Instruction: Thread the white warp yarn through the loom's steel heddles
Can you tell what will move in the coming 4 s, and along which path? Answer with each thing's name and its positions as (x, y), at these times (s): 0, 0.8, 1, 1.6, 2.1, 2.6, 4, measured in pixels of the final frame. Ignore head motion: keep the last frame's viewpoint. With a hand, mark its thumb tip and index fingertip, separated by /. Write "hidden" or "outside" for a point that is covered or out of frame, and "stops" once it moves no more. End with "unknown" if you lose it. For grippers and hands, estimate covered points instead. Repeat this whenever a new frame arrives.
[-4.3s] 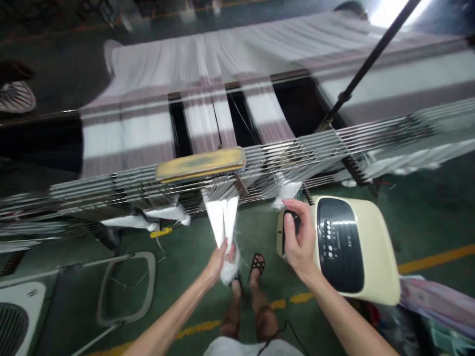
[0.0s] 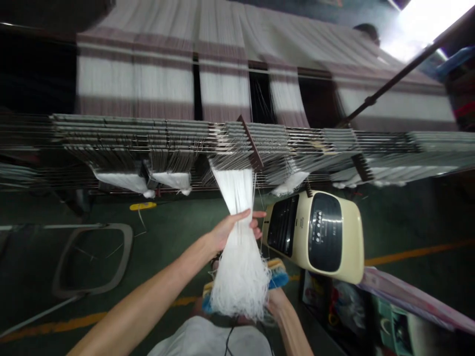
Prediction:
wooden brush with blue bristles: (245, 287) (230, 291) (226, 292) (238, 274) (246, 260) (269, 248) (214, 260)
white warp yarn bundle: (239, 237) (229, 240) (235, 239) (230, 222) (229, 232) (228, 223) (228, 213)
left hand: (246, 213)/(255, 220) (208, 212)/(233, 218) (249, 206)/(260, 207) (240, 241)/(236, 253) (196, 228)/(227, 233) (234, 245)/(231, 260) (229, 218)/(238, 224)

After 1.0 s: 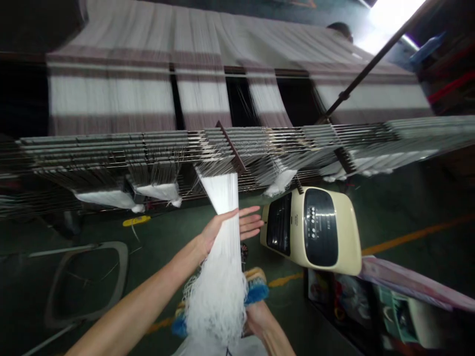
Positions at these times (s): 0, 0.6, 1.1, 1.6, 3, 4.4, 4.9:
wooden brush with blue bristles: (221, 303) (231, 282) (238, 267) (264, 250) (207, 270) (339, 128) (339, 128)
white warp yarn bundle: (223, 247) (219, 231) (210, 239) (205, 226) (189, 218) (195, 237) (203, 241)
left hand: (235, 211)/(247, 211) (232, 248)/(229, 260) (180, 240)/(216, 241) (226, 252)/(225, 268) (218, 226)/(228, 231) (223, 253)/(226, 270) (220, 299)/(235, 272)

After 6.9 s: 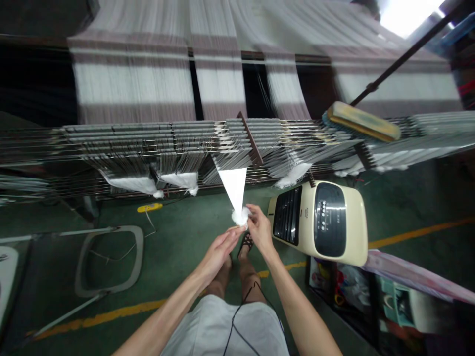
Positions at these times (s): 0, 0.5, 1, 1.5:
white warp yarn bundle: (236, 193) (236, 198) (252, 196) (288, 165)
left hand: (238, 232)/(245, 228) (241, 258)/(248, 247) unknown
right hand: (249, 220)/(244, 209) (238, 222)/(235, 237) (255, 223)/(245, 232) (378, 140)/(411, 104)

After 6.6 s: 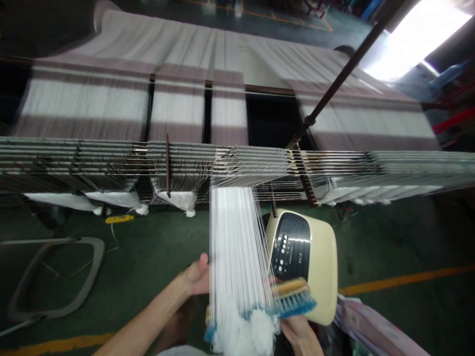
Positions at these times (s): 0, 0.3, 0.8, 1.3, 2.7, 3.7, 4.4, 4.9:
wooden brush with blue bristles: (263, 310) (282, 290) (231, 199) (227, 276) (228, 272) (316, 175) (311, 156) (311, 156)
white warp yarn bundle: hidden (235, 247) (223, 252) (215, 246) (217, 241) (224, 235) (223, 249) (227, 246)
right hand: (268, 303)/(264, 287) (274, 304)/(270, 282) (228, 212)/(230, 191) (222, 292)/(220, 265) (222, 285)/(214, 264) (309, 196)/(311, 164) (258, 238)/(256, 244) (231, 307)/(225, 309)

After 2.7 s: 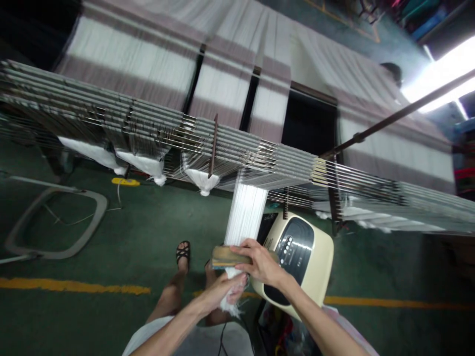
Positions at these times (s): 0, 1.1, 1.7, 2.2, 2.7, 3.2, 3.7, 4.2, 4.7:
wooden brush with blue bristles: (237, 258) (355, 192) (346, 171) stops
white warp yarn bundle: (243, 229) (242, 225) (244, 237) (252, 231) (275, 236) (259, 219) (256, 218) (256, 216) (253, 212)
left hand: (248, 274)/(244, 283) (251, 255)/(243, 265) (245, 269)/(236, 286) (226, 319)/(241, 291) (304, 330)/(325, 335) (268, 287)/(270, 291) (243, 267)/(264, 269) (255, 276)/(266, 268) (254, 272)/(258, 269)
right hand: (236, 269)/(230, 249) (354, 212)/(371, 183) (284, 236)/(278, 241) (250, 291)/(238, 290) outside/(308, 306) (271, 257)/(262, 268) (255, 279)/(257, 273) (262, 273)/(254, 259) (257, 265)/(247, 259)

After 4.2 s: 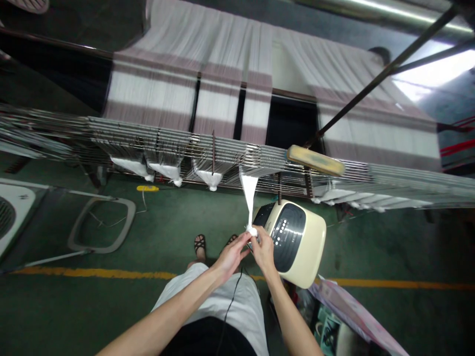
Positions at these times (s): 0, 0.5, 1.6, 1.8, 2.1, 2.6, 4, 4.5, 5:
white warp yarn bundle: (249, 201) (248, 198) (237, 190) (237, 190) (237, 190) hidden hidden hidden hidden
bunch of long steel heddle rods: (214, 151) (214, 151) (214, 151) (214, 151) (214, 151) (214, 151) (214, 151) outside outside
left hand: (246, 235)/(255, 231) (248, 236)/(252, 235) (145, 270)/(156, 268) (95, 283)/(112, 280) outside outside outside outside outside
right hand: (254, 237)/(248, 228) (252, 234)/(244, 229) (240, 241)/(238, 246) (214, 246)/(212, 250) (94, 246)/(108, 247) outside/(22, 145) outside unknown

